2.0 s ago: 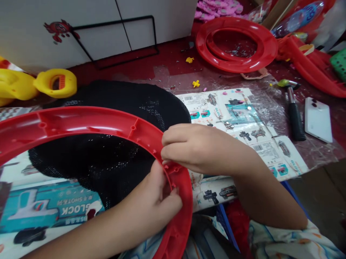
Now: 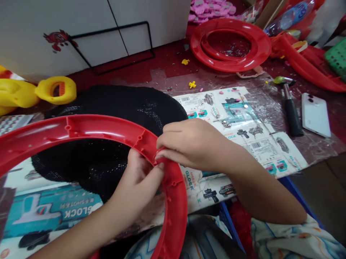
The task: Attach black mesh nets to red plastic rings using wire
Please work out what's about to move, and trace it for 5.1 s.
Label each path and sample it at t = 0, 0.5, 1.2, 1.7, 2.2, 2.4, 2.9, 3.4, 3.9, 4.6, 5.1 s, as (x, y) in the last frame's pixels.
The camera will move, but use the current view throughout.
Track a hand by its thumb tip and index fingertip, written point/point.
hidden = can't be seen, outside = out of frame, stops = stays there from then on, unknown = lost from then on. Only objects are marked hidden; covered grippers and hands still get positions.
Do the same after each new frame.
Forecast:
red plastic ring: (111, 128) (110, 126) (109, 127) (119, 131) (113, 126) (109, 126) (109, 124) (106, 128) (107, 118) (103, 118) (104, 118)
left hand: (167, 157)/(155, 146) (175, 183)/(172, 164) (179, 189)/(178, 165) (180, 168)/(171, 155) (171, 174)/(168, 159) (173, 177)/(170, 160) (181, 175)/(177, 161) (168, 163)/(165, 153) (179, 183)/(183, 166) (178, 175)/(176, 158) (176, 181)/(181, 166)
right hand: (159, 149)/(166, 149) (162, 153)/(161, 159) (165, 158)/(170, 162) (173, 158)/(181, 166) (164, 151)/(163, 159) (161, 151)/(162, 159) (164, 154)/(170, 160) (167, 145)/(168, 151) (165, 154)/(166, 160) (166, 155)/(166, 160) (165, 158)/(170, 166)

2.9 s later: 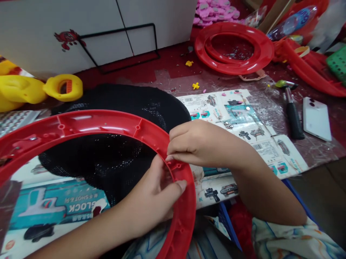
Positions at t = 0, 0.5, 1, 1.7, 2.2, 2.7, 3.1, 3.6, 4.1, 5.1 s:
red plastic ring: (116, 122) (113, 125) (116, 116) (111, 117) (112, 116) (115, 117) (115, 122) (107, 120) (110, 121) (114, 122)
left hand: (184, 174)/(180, 160) (171, 161)/(168, 152) (182, 181)/(186, 165) (181, 174)/(179, 157) (179, 179)/(184, 165) (183, 185)/(186, 168) (182, 173)/(174, 153) (177, 178)/(172, 158) (183, 187)/(180, 168) (187, 188)/(184, 165)
right hand: (168, 153)/(173, 159) (172, 144)/(172, 150) (170, 152)/(170, 158) (171, 153)/(170, 159) (170, 156)/(174, 164) (173, 159)/(177, 166) (173, 164)/(177, 172) (176, 148)/(174, 160) (170, 151)/(168, 163) (171, 157)/(174, 164)

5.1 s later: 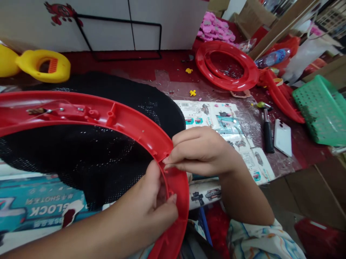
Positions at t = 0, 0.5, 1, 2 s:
red plastic ring: (111, 115) (102, 111) (103, 112) (110, 116)
left hand: (178, 190)/(176, 167) (176, 187)/(176, 164) (176, 188)/(175, 164) (173, 186)/(173, 174)

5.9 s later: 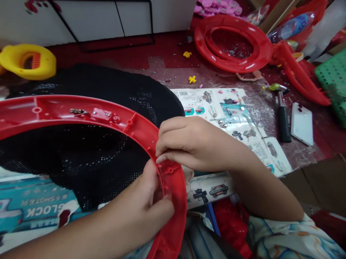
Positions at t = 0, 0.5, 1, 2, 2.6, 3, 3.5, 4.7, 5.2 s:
red plastic ring: (108, 115) (102, 115) (93, 108) (94, 114) (95, 110) (102, 114) (104, 114) (97, 113) (100, 109)
left hand: (171, 189)/(175, 163) (169, 158)/(164, 151) (177, 180)/(179, 158) (170, 168)/(166, 152) (173, 183)/(177, 162) (175, 189)/(179, 169) (180, 188)/(183, 172) (173, 181)/(171, 160) (182, 183)/(178, 160)
right hand: (160, 151)/(163, 164) (160, 151)/(161, 161) (165, 151)/(163, 160) (156, 153)/(164, 155) (168, 154)/(173, 159) (169, 156)/(165, 166) (164, 153)/(167, 160) (155, 139)/(159, 144) (159, 142)/(155, 144)

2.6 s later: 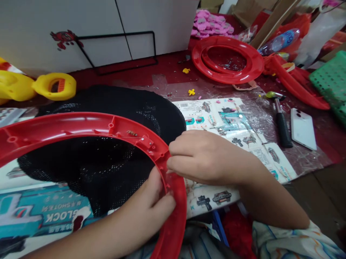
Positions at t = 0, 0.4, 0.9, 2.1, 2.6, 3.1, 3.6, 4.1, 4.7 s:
red plastic ring: (108, 125) (114, 128) (115, 128) (110, 127) (113, 125) (107, 126) (106, 126) (111, 130) (103, 129)
left hand: (176, 189)/(179, 169) (178, 194)/(181, 176) (182, 194)/(184, 178) (176, 187)/(173, 167) (183, 188)/(179, 167) (176, 195)/(173, 168) unknown
right hand: (170, 161)/(175, 165) (170, 162)/(168, 172) (167, 160)/(169, 167) (158, 148)/(162, 153) (162, 150)/(159, 153) (167, 164)/(161, 167) (163, 167)/(169, 170) (164, 163)/(169, 168) (163, 163)/(173, 166)

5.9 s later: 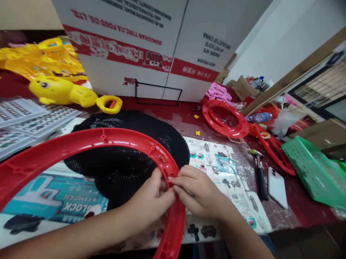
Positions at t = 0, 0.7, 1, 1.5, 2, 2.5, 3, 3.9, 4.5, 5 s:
red plastic ring: (116, 137) (124, 132) (194, 131) (188, 147) (184, 158) (170, 151) (166, 144) stops
black mesh net with white logo: (127, 160) (127, 160) (122, 151) (146, 197) outside (168, 219) (160, 192) (162, 191) stops
left hand: (177, 185)/(173, 176) (193, 199)/(184, 184) (149, 197)/(144, 197) unknown
right hand: (176, 185)/(169, 185) (220, 219)/(200, 208) (255, 217)/(237, 207) (238, 203)/(221, 198) outside/(230, 183) (182, 175)/(181, 182) (174, 155)/(166, 148) (174, 156)/(166, 147) (176, 154)/(167, 145) (177, 154)/(171, 144)

